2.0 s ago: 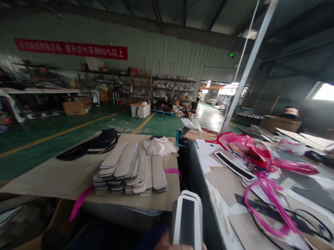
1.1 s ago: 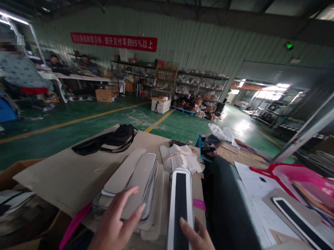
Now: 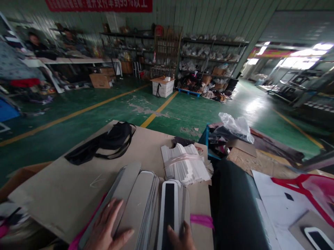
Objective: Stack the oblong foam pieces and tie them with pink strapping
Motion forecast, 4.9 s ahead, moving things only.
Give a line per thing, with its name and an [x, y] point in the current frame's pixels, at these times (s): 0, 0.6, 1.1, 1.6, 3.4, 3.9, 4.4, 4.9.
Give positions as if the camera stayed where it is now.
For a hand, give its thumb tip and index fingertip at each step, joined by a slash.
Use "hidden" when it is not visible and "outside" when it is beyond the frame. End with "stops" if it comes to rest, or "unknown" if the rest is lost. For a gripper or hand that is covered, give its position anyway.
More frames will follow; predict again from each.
white-edged black oblong foam pieces: [170, 219] [170, 218] [170, 221] [167, 228] [165, 233] stops
stack of beige oblong foam pieces: [140, 212] [140, 212] [140, 212] [140, 212] [140, 212] [140, 212] [140, 212] [137, 222]
pink strap: [86, 231] [86, 231] [86, 231] [86, 231] [95, 215] [92, 214] [92, 186] outside
left hand: [125, 227]/[121, 203] [126, 228]/[121, 202] [120, 213]/[111, 196] [121, 219]/[111, 198] outside/[66, 249] [69, 240]/[76, 237] [84, 188]/[83, 190] [113, 199]/[106, 203]
right hand: [173, 225]/[180, 222] [173, 225]/[179, 232] [180, 225]/[182, 221] [175, 229]/[176, 221] unknown

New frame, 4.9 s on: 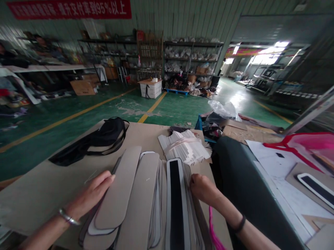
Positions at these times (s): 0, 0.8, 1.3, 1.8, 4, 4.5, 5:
stack of beige oblong foam pieces: [145, 201] [146, 187] [145, 189] [145, 192] [155, 209] [153, 204] [152, 203]
pink strap: [213, 229] [121, 183] [118, 194] [122, 189] [180, 182] [183, 182] [184, 182]
left hand: [115, 178]/[107, 185] [133, 182]/[125, 186] [140, 194]/[136, 195] [147, 195]/[146, 196] [149, 187]/[141, 195] [120, 187]/[126, 185] [136, 193]/[120, 201]
right hand: [194, 182]/[192, 186] [166, 176]/[168, 179] [169, 179]/[169, 181] [171, 179]/[171, 179] [166, 192]/[152, 182] [168, 189]/[154, 181] [167, 187]/[156, 182]

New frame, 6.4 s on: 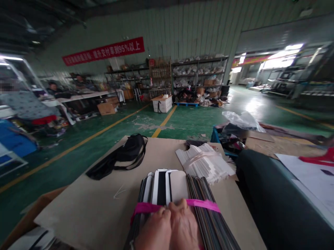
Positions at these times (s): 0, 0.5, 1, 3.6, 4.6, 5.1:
stack of beige oblong foam pieces: [175, 210] [173, 209] [180, 208] [179, 232] [177, 240] [173, 238]
pink strap: [175, 206] [179, 210] [192, 208] [194, 206] [192, 204] [191, 204]
left hand: [164, 221]/[173, 218] [167, 210]/[169, 214] [185, 198]/[186, 212] [191, 206]/[192, 217] [192, 201]/[190, 210] [193, 200]/[189, 211]
right hand: [171, 214]/[167, 217] [179, 206]/[173, 213] [190, 193]/[188, 207] unknown

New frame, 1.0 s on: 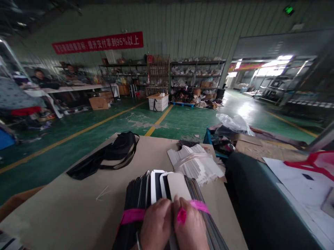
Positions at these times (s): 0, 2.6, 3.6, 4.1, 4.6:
stack of beige oblong foam pieces: [166, 212] [162, 237] [160, 246] [156, 243] [162, 243]
left hand: [171, 201]/[172, 216] [177, 209]/[178, 220] [179, 204]/[177, 213] [180, 203]/[175, 214] [178, 204]/[176, 219]

